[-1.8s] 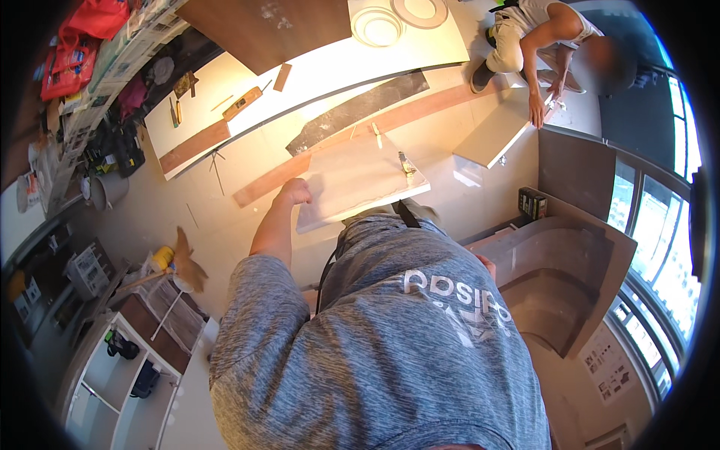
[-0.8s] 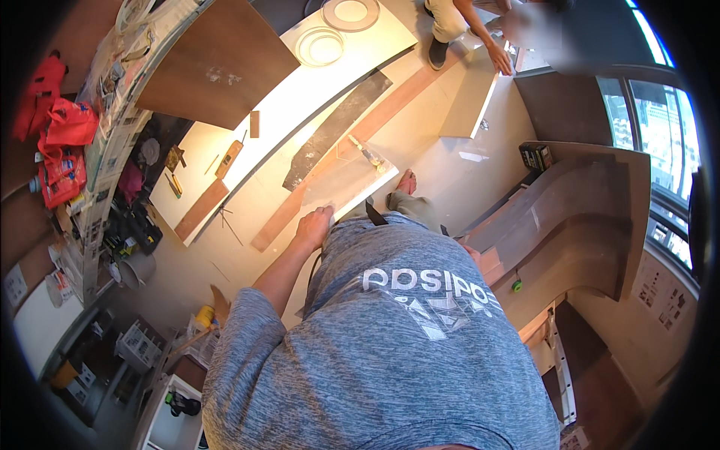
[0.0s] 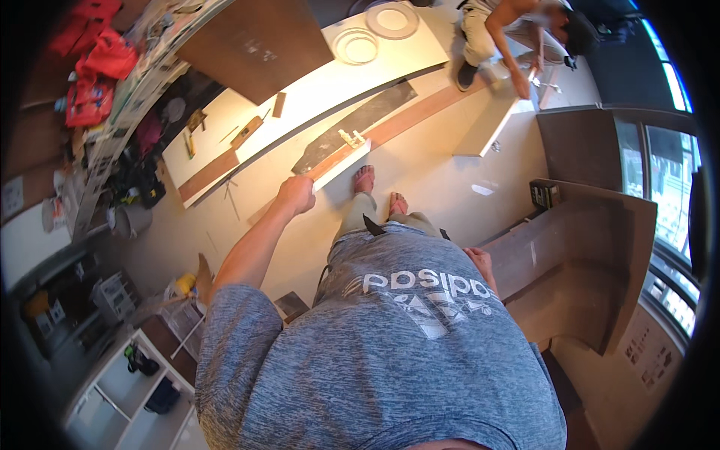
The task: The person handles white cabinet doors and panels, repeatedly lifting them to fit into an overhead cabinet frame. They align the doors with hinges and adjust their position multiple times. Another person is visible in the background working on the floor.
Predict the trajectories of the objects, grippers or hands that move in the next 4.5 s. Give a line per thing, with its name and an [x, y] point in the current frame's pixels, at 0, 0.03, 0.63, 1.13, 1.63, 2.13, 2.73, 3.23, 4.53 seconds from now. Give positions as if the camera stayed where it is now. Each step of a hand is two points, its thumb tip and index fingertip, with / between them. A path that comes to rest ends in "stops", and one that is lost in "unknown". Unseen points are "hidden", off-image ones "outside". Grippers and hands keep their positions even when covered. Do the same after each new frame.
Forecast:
white cabinet door with hinges: [330, 171] [327, 174] [306, 282] [306, 306] [291, 311] [267, 318] [226, 320] [188, 312] [133, 306]
left hand: [307, 196]/[307, 193] [305, 203]/[305, 199] [303, 306]/[298, 309] [321, 327]/[321, 328] [311, 329]/[316, 332] [283, 333]/[291, 336] [230, 325]/[236, 325] [193, 324]/[200, 325] [134, 310]/[140, 312]
right hand: [467, 248]/[466, 250] [468, 247]/[467, 249] [479, 218]/[478, 220] [416, 179]/[420, 182] [319, 162]/[327, 162] [237, 144]/[244, 144] [199, 195]/[205, 193] [178, 182]/[182, 182] [113, 229]/[114, 228]

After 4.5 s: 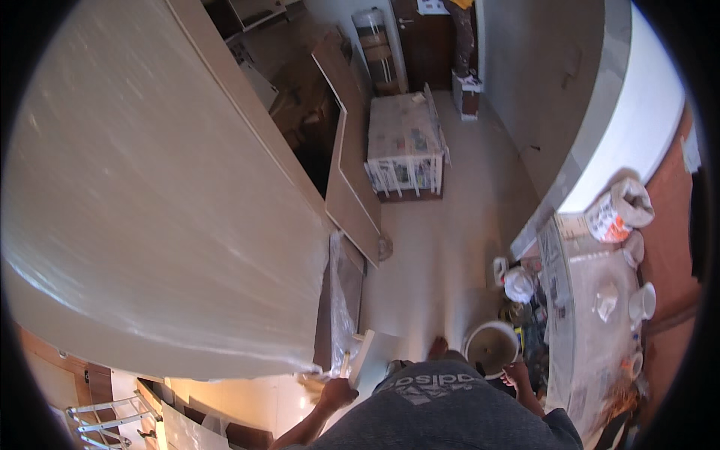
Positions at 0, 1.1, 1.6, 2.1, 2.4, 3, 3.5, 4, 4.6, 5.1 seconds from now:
white cabinet door with hinges: [366, 366] [380, 188] [369, 77] [369, 59] [380, 67] [394, 71] [405, 71] [405, 71] [415, 87] [416, 75]
left hand: [355, 392]/[347, 390] [368, 195]/[356, 198] [355, 79]/[348, 83] [364, 41]/[358, 46] [376, 45]/[370, 50] [392, 55]/[385, 60] [398, 52]/[393, 57] [401, 47]/[405, 59] [286, 58]/[277, 55] [185, 80]/[179, 73]
right hand: [502, 366]/[501, 372] [384, 161]/[382, 158] [362, 60]/[362, 66] [374, 25]/[368, 31] [382, 31]/[376, 37] [393, 49]/[387, 53] [398, 48]/[394, 51] [409, 47]/[413, 50] [421, 58]/[424, 59] [419, 51]/[428, 55]

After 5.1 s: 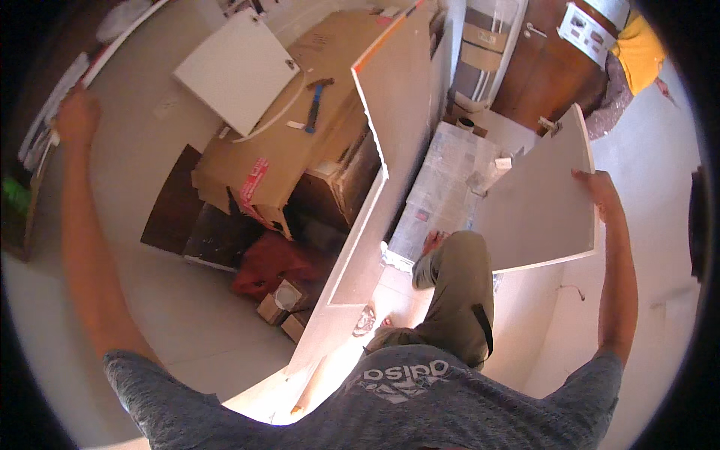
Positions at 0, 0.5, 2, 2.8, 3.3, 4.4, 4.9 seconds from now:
white cabinet door with hinges: [538, 205] [553, 227] [538, 192] [509, 100] [512, 64] [502, 55] outside
right hand: [575, 174]/[579, 181] [593, 217]/[604, 225] [563, 215]/[572, 222] [536, 97]/[546, 105] [506, 84]/[515, 88] [529, 34]/[529, 38] outside

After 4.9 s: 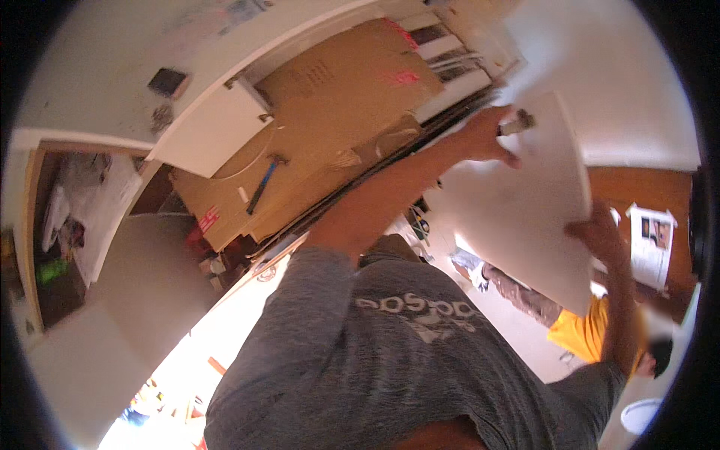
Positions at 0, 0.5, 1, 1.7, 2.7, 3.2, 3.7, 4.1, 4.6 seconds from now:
white cabinet door with hinges: [520, 200] [505, 105] [317, 101] [241, 145] [245, 131] [252, 135] stops
left hand: [510, 161]/[502, 100] [454, 86]/[425, 55] [229, 155]/[225, 143] [201, 178]/[186, 183] [199, 160]/[179, 159] [66, 168]/[82, 133] unknown
right hand: [567, 226]/[574, 212] [589, 138]/[587, 103] [379, 63]/[363, 45] [244, 107]/[235, 95] [221, 92]/[210, 62] outside unknown

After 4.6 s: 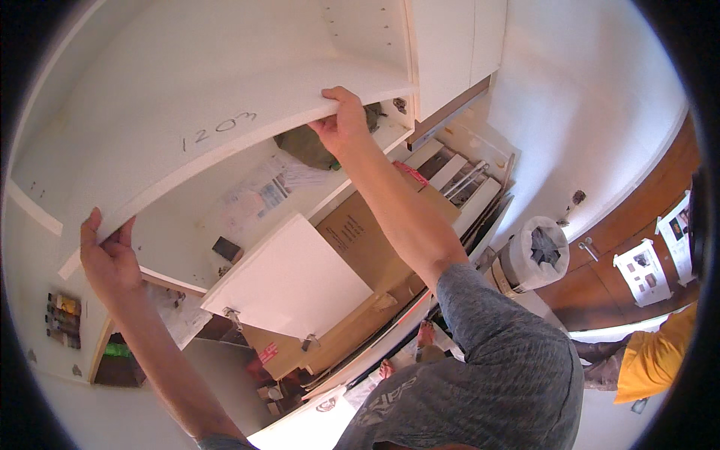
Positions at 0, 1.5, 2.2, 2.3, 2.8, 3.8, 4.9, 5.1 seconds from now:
white shelf board marked 1203: [219, 124] [272, 196] [273, 194] [270, 194] [242, 217] [255, 178] [293, 117] [299, 118]
left hand: [93, 212]/[99, 207] [177, 342]/[166, 319] [168, 347]/[161, 320] [165, 345]/[159, 320] [178, 339]/[170, 319] [187, 306]/[183, 283] [190, 289]/[179, 258] [189, 294]/[179, 262]
right hand: [327, 88]/[324, 88] [419, 125]/[412, 114] [424, 120]/[415, 111] [421, 117]/[413, 108] [434, 108]/[424, 101] [444, 87]/[430, 82] [437, 78]/[445, 65] [440, 81]/[450, 66]

